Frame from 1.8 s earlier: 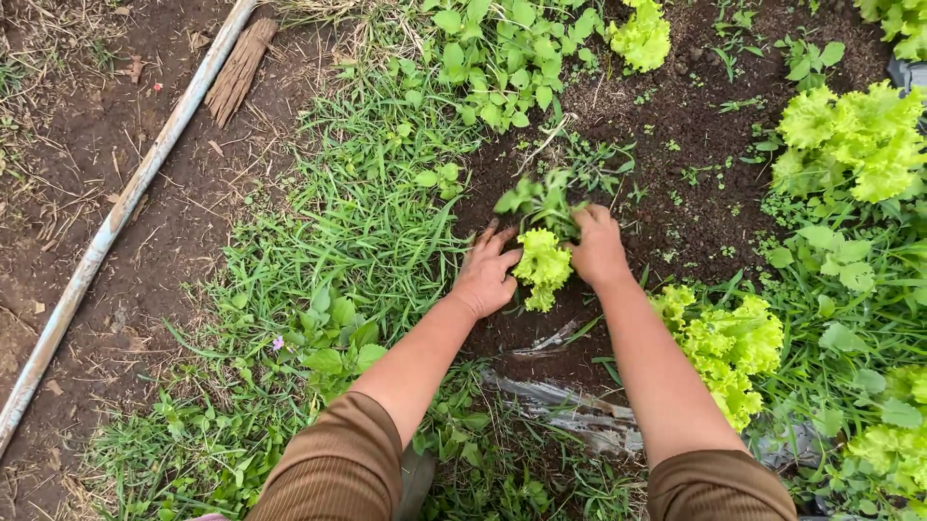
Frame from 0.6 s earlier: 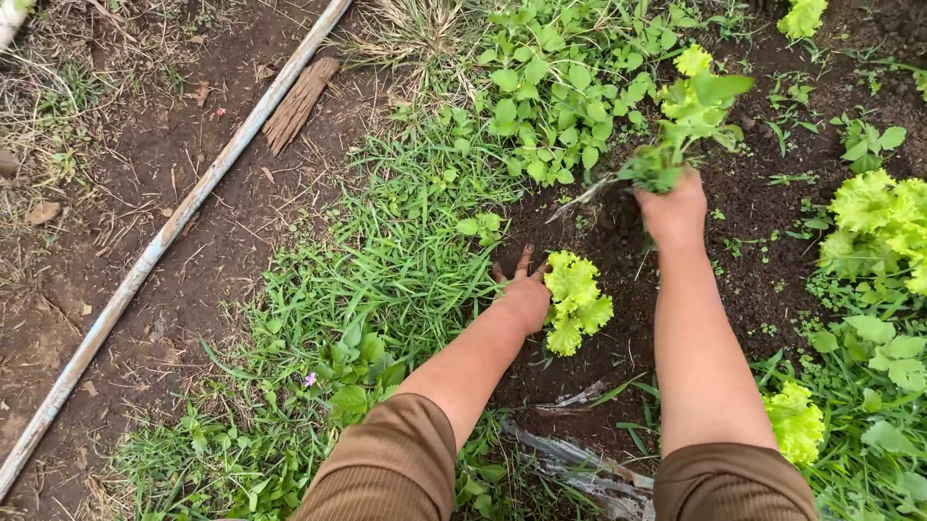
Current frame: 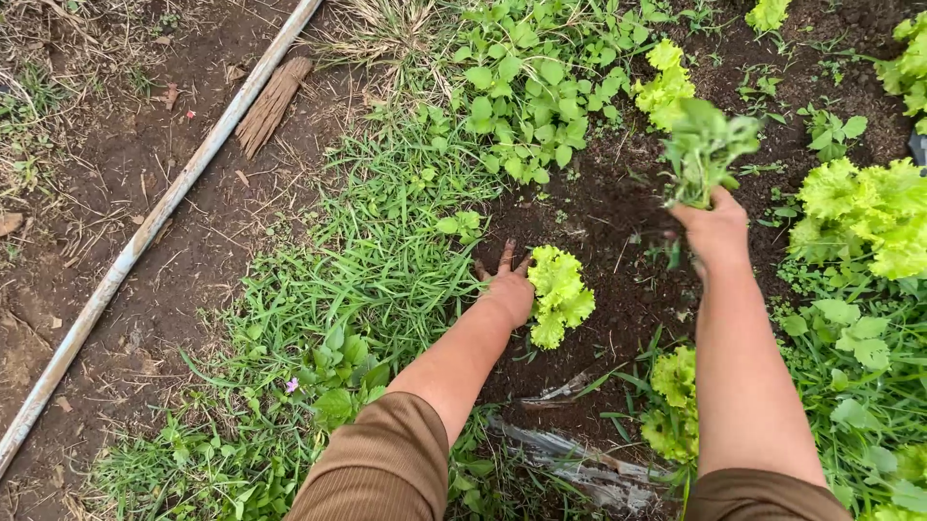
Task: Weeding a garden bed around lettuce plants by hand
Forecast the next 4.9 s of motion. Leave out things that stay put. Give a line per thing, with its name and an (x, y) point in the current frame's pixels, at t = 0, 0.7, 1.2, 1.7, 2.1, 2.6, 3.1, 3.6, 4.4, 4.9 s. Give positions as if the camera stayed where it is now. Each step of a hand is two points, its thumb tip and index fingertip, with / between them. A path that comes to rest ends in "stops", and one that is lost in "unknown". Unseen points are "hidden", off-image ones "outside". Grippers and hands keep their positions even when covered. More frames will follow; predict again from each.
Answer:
bunch of leafy weeds: (704, 156) (747, 205) (671, 158) (597, 200) (618, 269) (634, 352) (765, 434) (845, 505) outside outside
left hand: (521, 303)/(524, 290) (506, 302)/(519, 296) (517, 304)/(519, 297) (514, 302)/(522, 292) (512, 300)/(520, 285) (529, 368)/(542, 349) (554, 343)/(558, 328) (630, 354)/(640, 344) (627, 354)/(647, 342) (607, 332)/(593, 319)
right hand: (656, 206)/(675, 193) (708, 243)/(716, 251) (662, 198)/(675, 190) (635, 238)/(624, 226) (627, 322)/(625, 305) (626, 395)/(636, 384) (714, 481)/(732, 467) outside outside outside

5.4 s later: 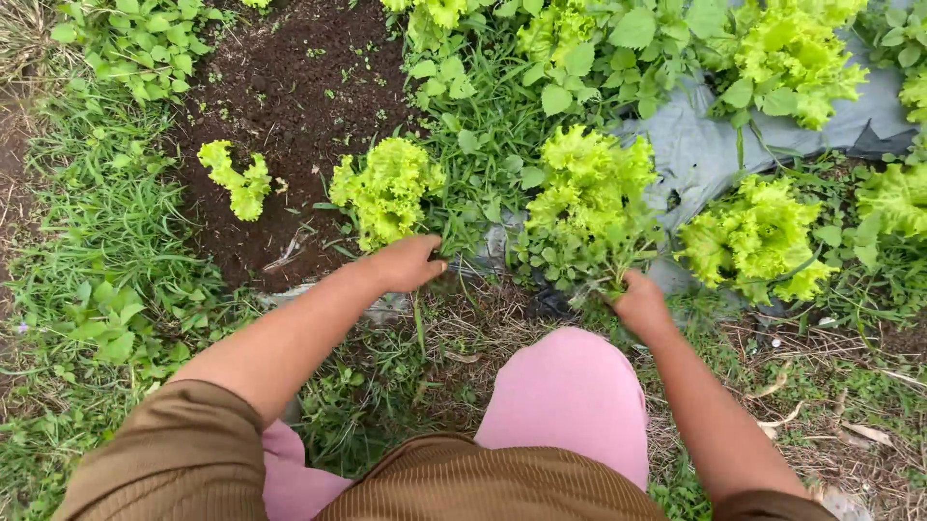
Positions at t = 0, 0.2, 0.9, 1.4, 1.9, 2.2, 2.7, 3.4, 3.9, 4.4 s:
bunch of leafy weeds: (605, 258) (553, 243) (558, 239) (556, 244) (573, 233) (614, 238) (584, 230) (624, 234) (614, 228) (601, 228)
left hand: (446, 269)/(439, 254) (487, 277)/(471, 261) (495, 310)/(497, 303) (488, 325)/(489, 320) (488, 290)/(487, 277) (510, 289)/(513, 276) (503, 262)/(496, 251) (534, 278)/(542, 264) (521, 263)/(519, 252) (528, 266)/(533, 257)
right hand: (604, 297)/(614, 288) (561, 277)/(565, 271) (572, 272)/(572, 274) (547, 272)/(572, 286) (563, 264)/(576, 276) (611, 266)/(616, 273) (553, 262)/(550, 267) (606, 254)/(622, 257) (587, 255)/(604, 256) (574, 259)/(586, 263)

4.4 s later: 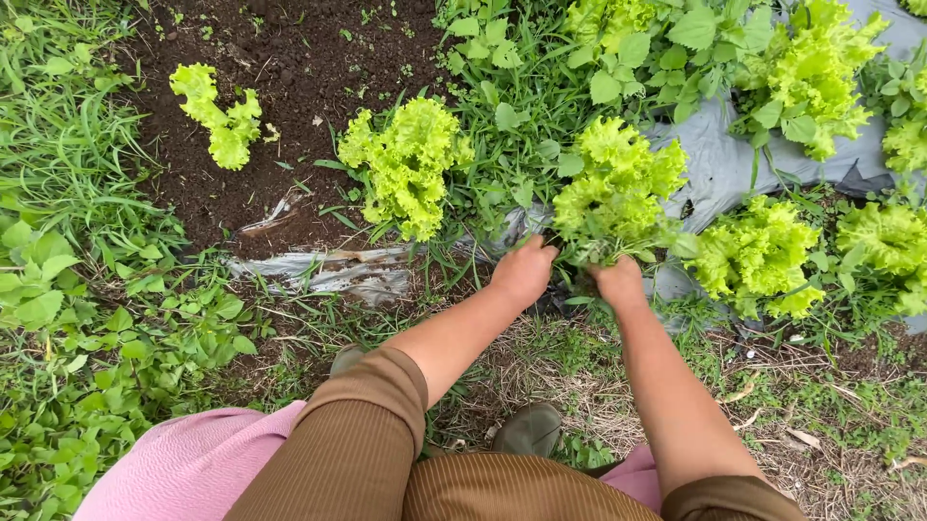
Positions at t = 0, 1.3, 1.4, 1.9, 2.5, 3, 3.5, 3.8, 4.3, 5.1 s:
bunch of leafy weeds: (620, 236) (628, 215) (586, 215) (520, 194) (540, 207) stops
clump of grassy weeds: hidden hidden hidden hidden hidden hidden hidden (468, 194) (461, 196) (513, 217)
left hand: (547, 267)/(552, 257) (429, 237)/(426, 260) (421, 222)/(417, 243) (408, 239)/(402, 238) (439, 252)/(440, 246) (444, 233)/(449, 221) (458, 233)/(447, 264) (460, 220)/(450, 234) (451, 230)/(446, 212) (505, 259)/(492, 231)
right hand: (588, 264)/(598, 269) (577, 247)/(586, 245) (544, 262)/(557, 248) (519, 247)/(514, 246) (535, 257)/(537, 259) (542, 261)/(544, 255) (531, 255)/(533, 254) stops

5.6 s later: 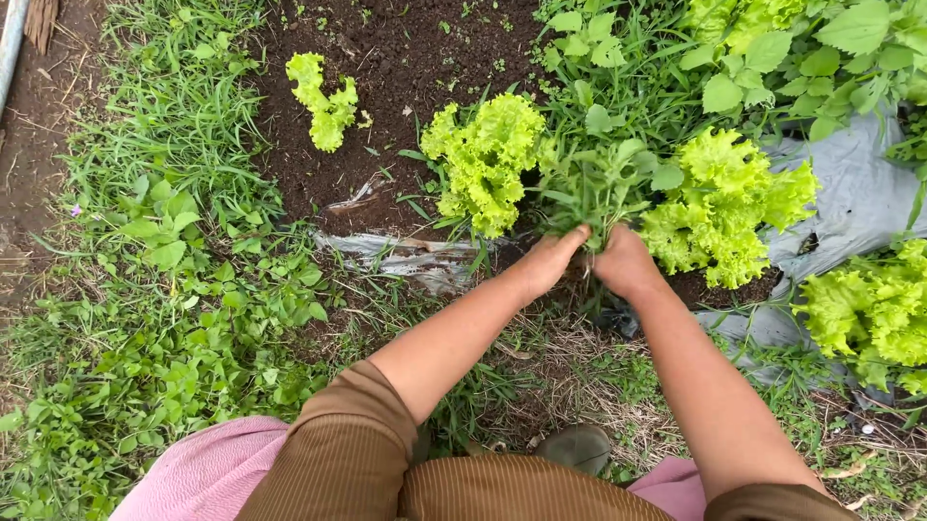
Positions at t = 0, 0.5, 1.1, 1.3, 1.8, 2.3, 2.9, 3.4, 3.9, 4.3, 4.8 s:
bunch of leafy weeds: (601, 195) (609, 191) (531, 172) (543, 162) (532, 166) (558, 172) (571, 171) (582, 169) (599, 173) (628, 186) (666, 203)
left hand: (594, 224)/(591, 228) (471, 190)/(477, 194) (465, 181)/(474, 180) (462, 179)/(480, 172) (451, 173)/(471, 166) (456, 215)/(456, 216) (460, 214)/(455, 219) (463, 209)/(465, 213) (506, 215)/(498, 222) (509, 221)/(492, 229) (538, 218)/(533, 195)
right hand: (570, 262)/(595, 256) (577, 237)/(590, 226) (498, 217)/(501, 230) (500, 208)/(515, 218) (476, 208)/(492, 211) (511, 212)/(528, 211) (517, 207)/(526, 208) (547, 205)/(547, 206) (589, 211)/(587, 208) (607, 213)/(600, 207) (648, 293)/(650, 238)

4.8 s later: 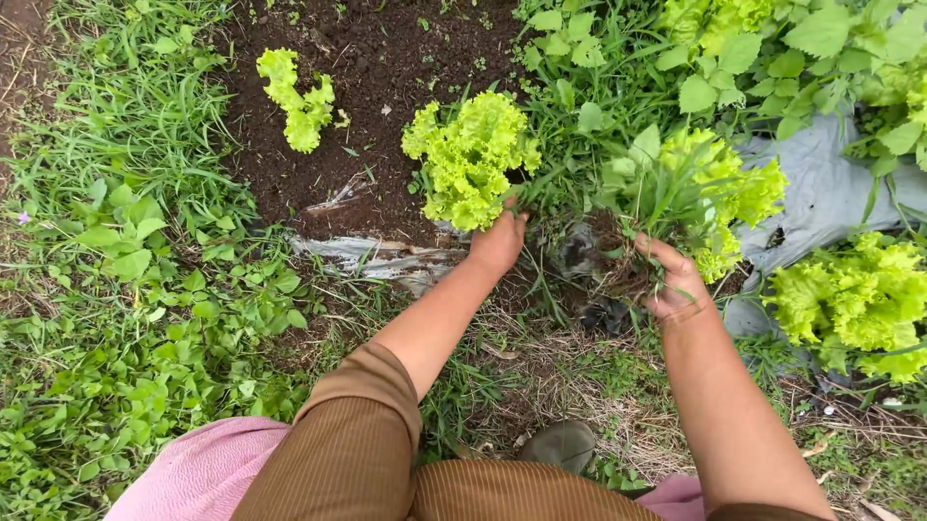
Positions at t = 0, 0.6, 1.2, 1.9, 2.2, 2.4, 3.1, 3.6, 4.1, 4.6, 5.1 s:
bunch of leafy weeds: (652, 205) (833, 293) (818, 288) (808, 295) (814, 293) (812, 282) (802, 285) (779, 276) (755, 268) (666, 224) (634, 204)
clump of grass and leafy weeds: (545, 185) (545, 185) (553, 175) (579, 155) (559, 149) (530, 142) (520, 148) (556, 179) (593, 161) (584, 150) (580, 185)
left hand: (527, 222)/(522, 199) (547, 199)/(549, 213) (544, 192)/(540, 188) (579, 186)/(565, 184) (560, 183)/(553, 189) (546, 174)/(536, 211) (525, 189)/(511, 192) (537, 220)/(541, 197) (587, 199)/(577, 184) (576, 200)/(571, 198) (602, 202)/(586, 228)
right hand: (637, 294)/(638, 240) (773, 354)/(777, 327) (754, 349)/(758, 334) (752, 342)/(745, 337) (760, 349)/(753, 341) (754, 324)/(741, 327) (753, 317)/(738, 313) (736, 311)/(724, 310) (703, 294)/(696, 288) (610, 240)/(612, 233) (588, 245)/(612, 245)

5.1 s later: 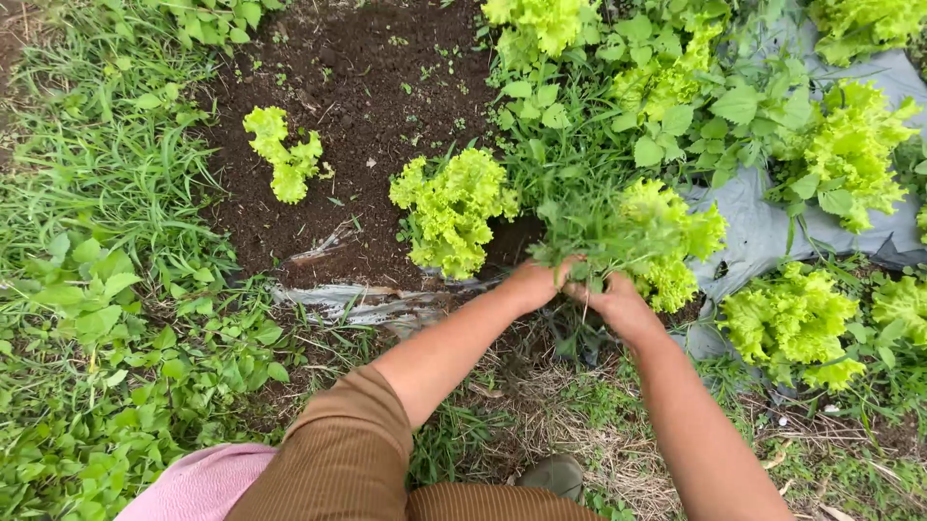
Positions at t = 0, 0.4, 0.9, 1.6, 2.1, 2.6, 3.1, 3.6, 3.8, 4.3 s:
bunch of leafy weeds: (608, 246) (688, 368) hidden hidden hidden hidden hidden hidden hidden hidden
small tuft of grass: hidden hidden (577, 222) (570, 218) (583, 201) (567, 209) (539, 174) (597, 200) (550, 208) (528, 181)
left hand: (583, 246)/(566, 269) (669, 420)/(655, 393) (515, 275)/(518, 260) (516, 238)/(513, 229) (523, 218)/(511, 203) (502, 212)/(496, 206) (502, 205)/(496, 206) (500, 206)/(497, 211) (502, 200)/(497, 212) (485, 190)/(494, 204)
right hand: (570, 285)/(589, 283) (683, 420)/(694, 410) (564, 269)/(563, 263) (548, 236)/(561, 244) (565, 207)/(583, 200) (555, 224)/(570, 211) (529, 193)/(541, 191) (570, 210)/(570, 236) (540, 238)/(556, 218) (516, 204)/(530, 192)

